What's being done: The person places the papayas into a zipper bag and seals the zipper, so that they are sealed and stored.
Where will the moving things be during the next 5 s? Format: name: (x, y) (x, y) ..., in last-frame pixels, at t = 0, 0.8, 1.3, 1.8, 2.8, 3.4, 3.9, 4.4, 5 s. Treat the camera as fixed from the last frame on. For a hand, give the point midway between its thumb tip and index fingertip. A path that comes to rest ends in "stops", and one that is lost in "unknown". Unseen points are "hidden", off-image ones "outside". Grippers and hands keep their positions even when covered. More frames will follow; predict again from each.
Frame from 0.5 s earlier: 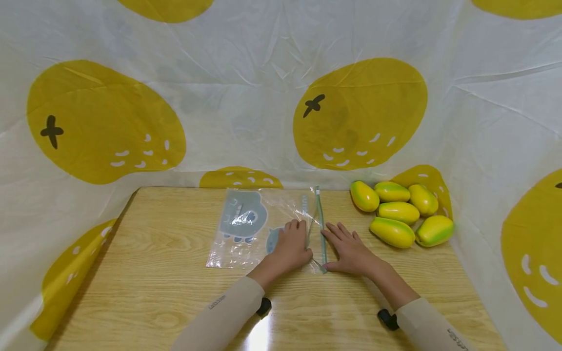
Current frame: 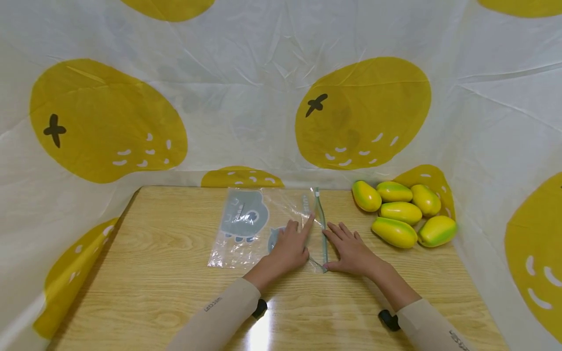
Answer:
left hand: (315, 231) (315, 232) (319, 235) (319, 236) (318, 238) (316, 240) (320, 240) (318, 243) (319, 247)

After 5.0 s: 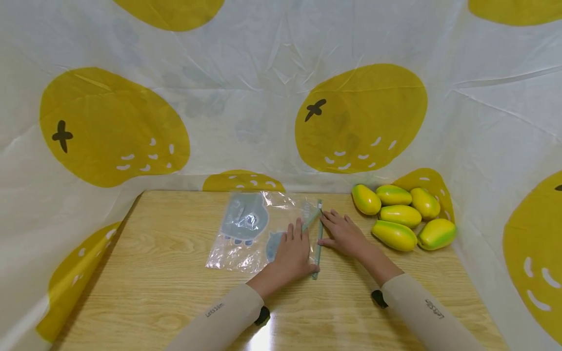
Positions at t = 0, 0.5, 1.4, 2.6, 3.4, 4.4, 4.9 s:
clear plastic zipper bag: (267, 233) (266, 232) (260, 232) (245, 232) stops
left hand: (319, 250) (316, 248) (305, 248) (287, 245) stops
right hand: (326, 230) (326, 230) (320, 232) (303, 232) (304, 232) (366, 227) (394, 231)

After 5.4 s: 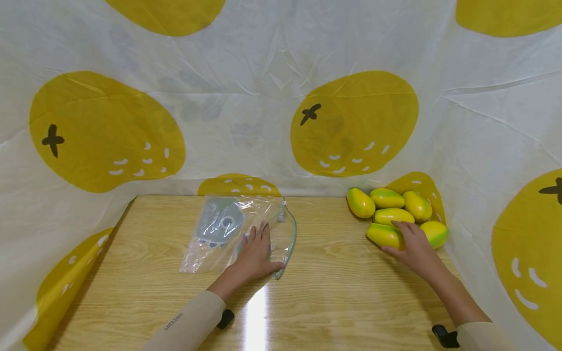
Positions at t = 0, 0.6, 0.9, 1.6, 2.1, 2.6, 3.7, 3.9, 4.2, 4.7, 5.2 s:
yellow-green papaya: (387, 237) (386, 238) (383, 240) (378, 236) (354, 230) (319, 228) (287, 225) (284, 225) (281, 225) (274, 221) (267, 215)
right hand: (395, 236) (396, 241) (394, 243) (389, 240) (364, 231) (330, 229) (296, 226) (295, 226) (298, 226) (292, 224) (288, 220)

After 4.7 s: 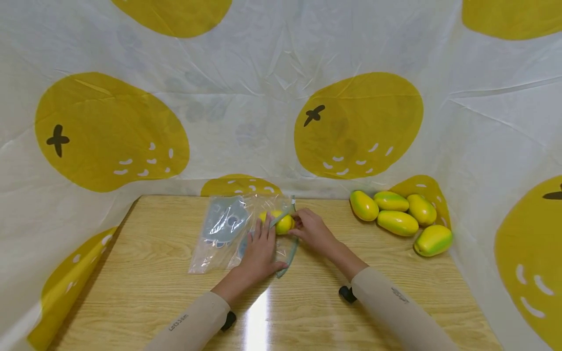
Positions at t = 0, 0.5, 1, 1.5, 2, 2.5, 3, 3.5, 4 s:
yellow-green papaya: (277, 222) (267, 214) (268, 213) (263, 210) stops
right hand: (295, 226) (291, 222) (292, 220) (310, 221) (356, 210) (372, 209) (372, 210) (369, 210) (367, 210)

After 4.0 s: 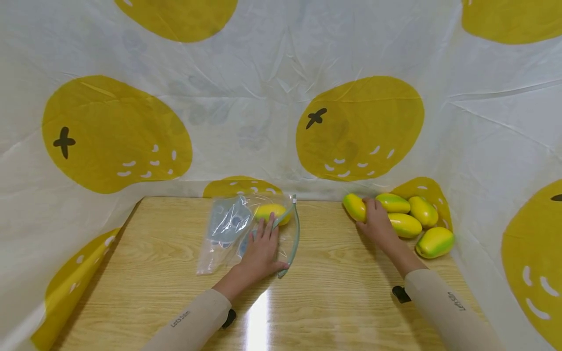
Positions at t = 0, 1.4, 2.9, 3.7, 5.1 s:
yellow-green papaya: (356, 208) (321, 222) (292, 224) (282, 221) (281, 219)
right hand: (369, 212) (333, 225) (304, 227) (302, 222) (352, 219)

